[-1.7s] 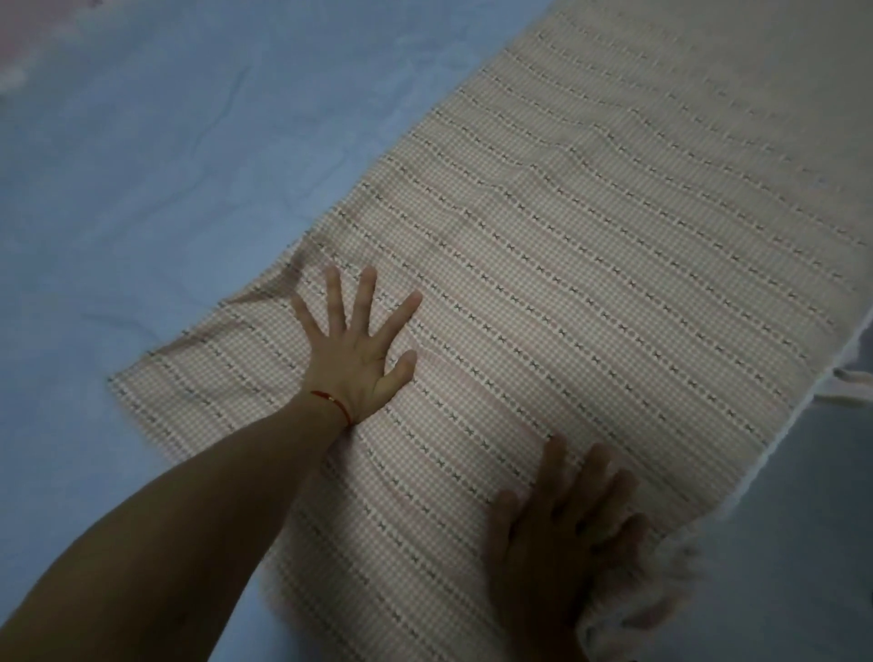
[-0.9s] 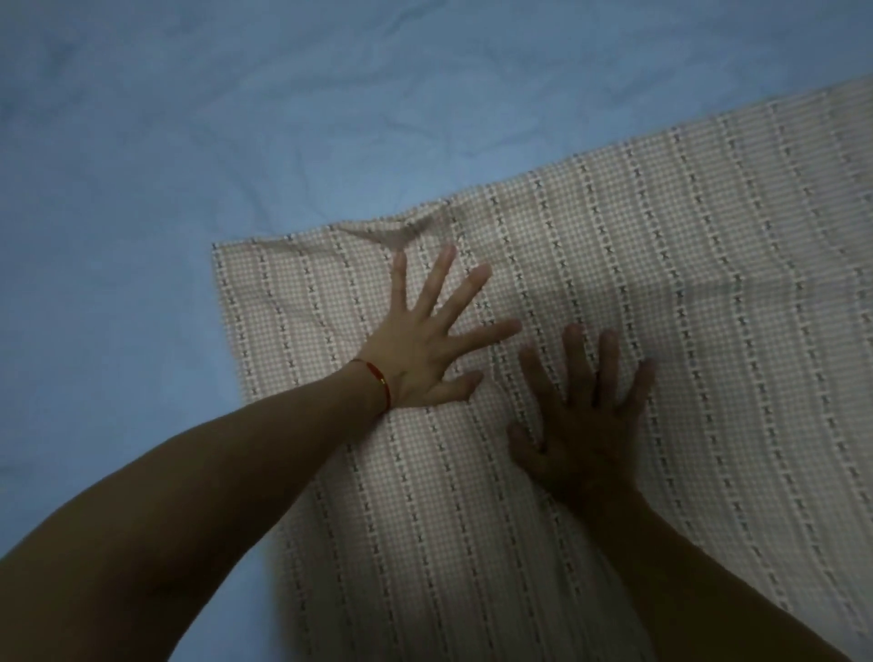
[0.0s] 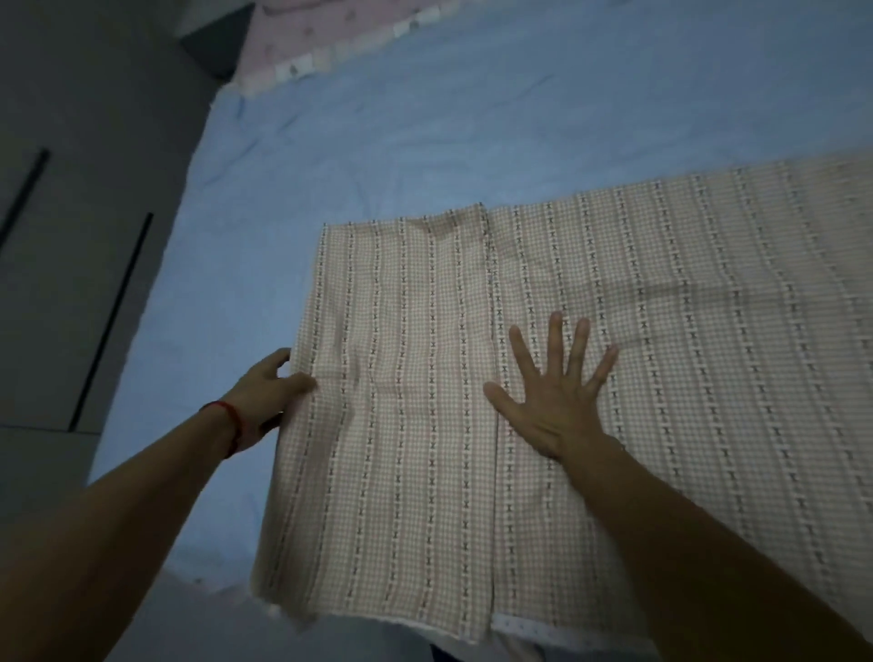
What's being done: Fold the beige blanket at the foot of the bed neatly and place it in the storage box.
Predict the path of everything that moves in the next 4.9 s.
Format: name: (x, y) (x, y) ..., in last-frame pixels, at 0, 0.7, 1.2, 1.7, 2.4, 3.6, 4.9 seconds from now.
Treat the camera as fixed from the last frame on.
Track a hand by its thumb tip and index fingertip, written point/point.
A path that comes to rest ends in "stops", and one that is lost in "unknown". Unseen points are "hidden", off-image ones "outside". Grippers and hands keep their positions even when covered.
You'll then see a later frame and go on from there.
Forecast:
beige checked blanket: (655, 396) outside outside (865, 376) (862, 433) (867, 416) outside
left hand: (312, 383)/(316, 361) outside (578, 420)/(543, 364) (632, 192)/(620, 163) (594, 329)/(546, 299) (567, 186)/(523, 207) outside
right hand: (489, 382)/(521, 328) outside outside (844, 281)/(833, 294) (805, 283)/(814, 290) (771, 367)/(806, 308) outside

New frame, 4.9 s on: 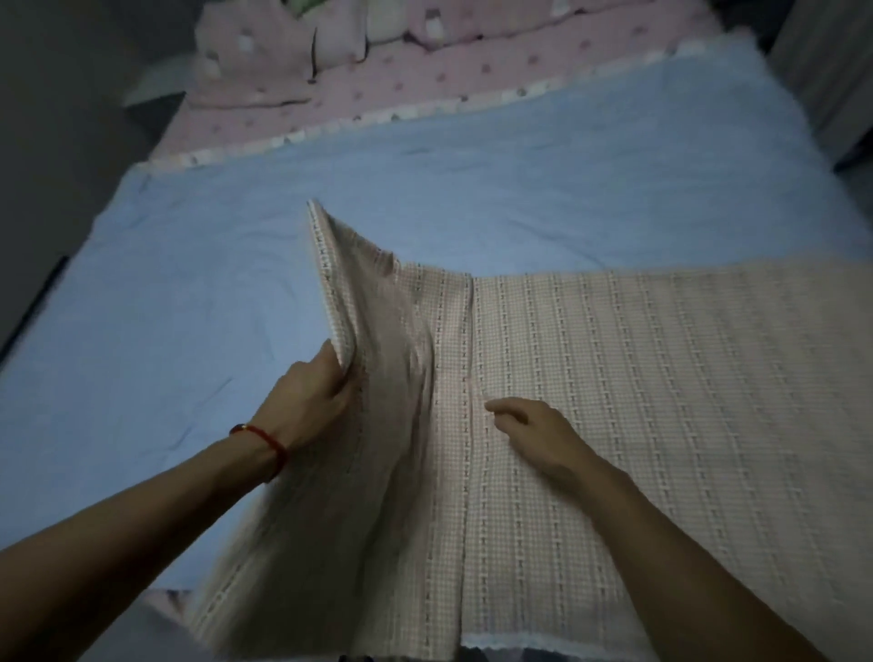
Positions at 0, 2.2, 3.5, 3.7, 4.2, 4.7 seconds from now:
beige checked blanket: (573, 437) (706, 462) hidden hidden hidden outside
left hand: (362, 366)/(354, 341) (515, 350)/(539, 340) unknown
right hand: (496, 417)/(484, 404) (499, 561)/(515, 542) unknown

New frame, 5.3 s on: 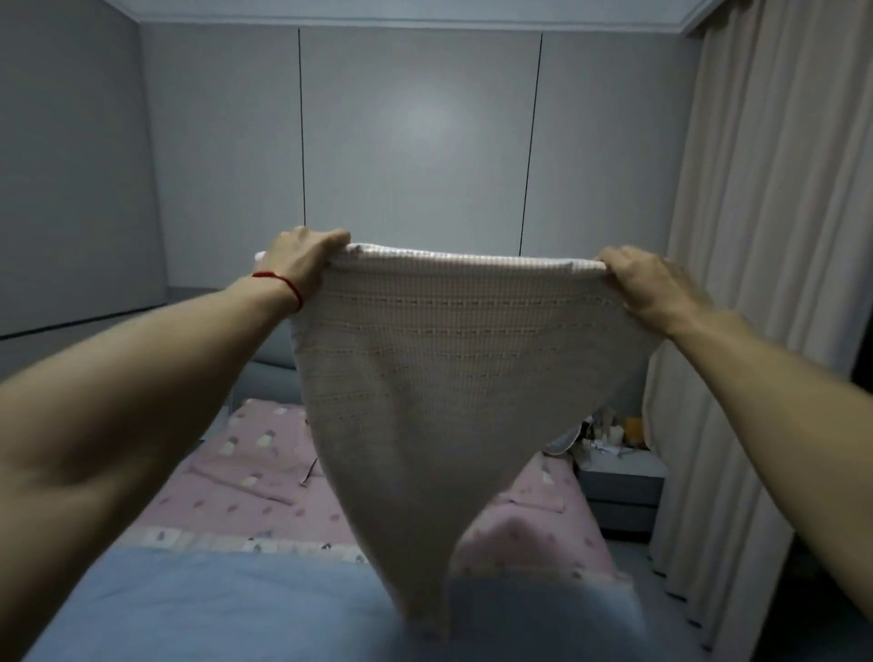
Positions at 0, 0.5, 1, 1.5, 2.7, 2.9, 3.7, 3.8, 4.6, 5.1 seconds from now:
beige checked blanket: (443, 396) outside outside outside outside outside outside outside outside outside
left hand: (313, 261)/(335, 253) outside outside outside (418, 611)/(407, 630) (392, 582)/(395, 568) (416, 624)/(410, 599) (415, 625)/(411, 599) (418, 622)/(419, 597) outside
right hand: (624, 284)/(608, 273) outside unknown

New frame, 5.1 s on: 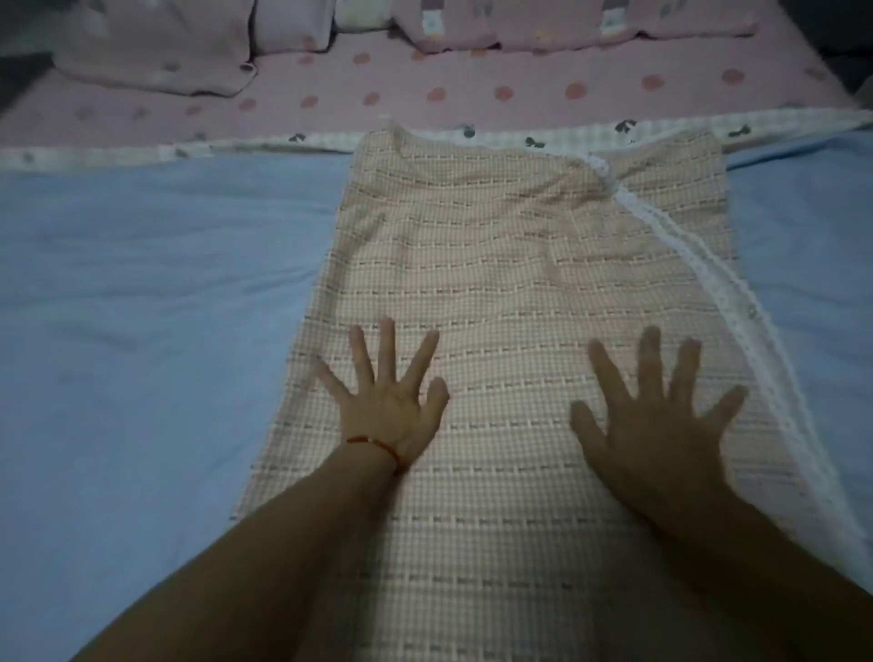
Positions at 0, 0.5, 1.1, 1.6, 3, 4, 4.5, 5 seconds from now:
beige checked blanket: (518, 423) outside outside outside hidden outside outside hidden
left hand: (434, 377)/(421, 331) outside outside outside unknown
right hand: (580, 393)/(601, 335) outside unknown

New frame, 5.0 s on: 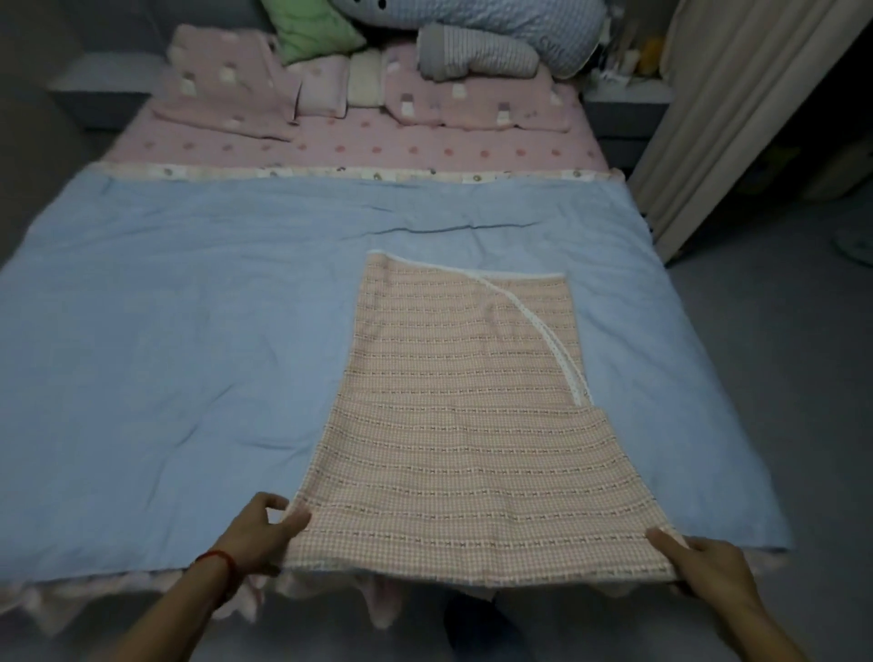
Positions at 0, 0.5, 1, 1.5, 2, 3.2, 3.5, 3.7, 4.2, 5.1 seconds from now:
beige checked blanket: (471, 430) (473, 384) (472, 338) (471, 346) (464, 353) (391, 335) (427, 308) (412, 330) (405, 342) (411, 350)
left hand: (310, 510)/(292, 511) (288, 359)/(301, 360) (349, 248)/(352, 254) (388, 301)/(382, 285) (386, 303)/(379, 286) (361, 321)/(360, 314) (445, 287)/(446, 267) (385, 333)/(386, 322) (359, 345)/(354, 349) (369, 327)/(348, 337)
right hand: (649, 537)/(665, 571) (674, 394)/(693, 394) (571, 265)/(578, 260) (538, 333)/(551, 312) (553, 347)/(577, 365) (416, 352)/(448, 345) (473, 340)/(472, 334) (463, 309)/(475, 304) (418, 299)/(445, 273) (418, 294)/(439, 275)

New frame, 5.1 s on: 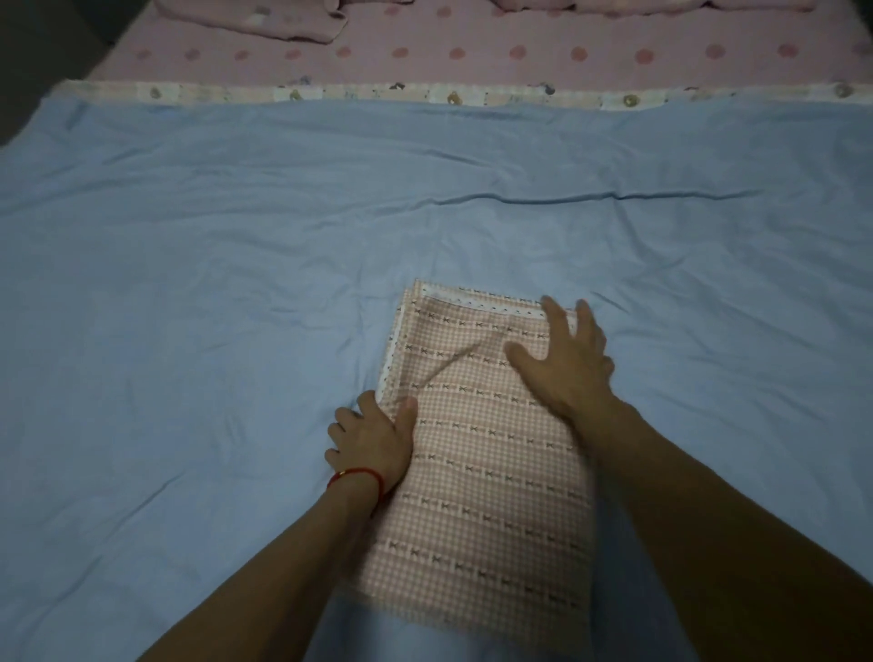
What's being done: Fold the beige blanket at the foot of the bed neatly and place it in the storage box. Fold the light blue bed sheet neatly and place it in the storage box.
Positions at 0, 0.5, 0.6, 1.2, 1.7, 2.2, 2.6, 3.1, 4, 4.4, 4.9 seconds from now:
beige checked blanket: (484, 450) (512, 524) (586, 655) hidden hidden outside outside outside hidden hidden hidden
left hand: (409, 398)/(374, 402) (453, 420)/(422, 421) (551, 505)/(490, 459) unknown
right hand: (507, 341)/(550, 300) (601, 498)/(607, 489) (752, 650)/(718, 596) unknown

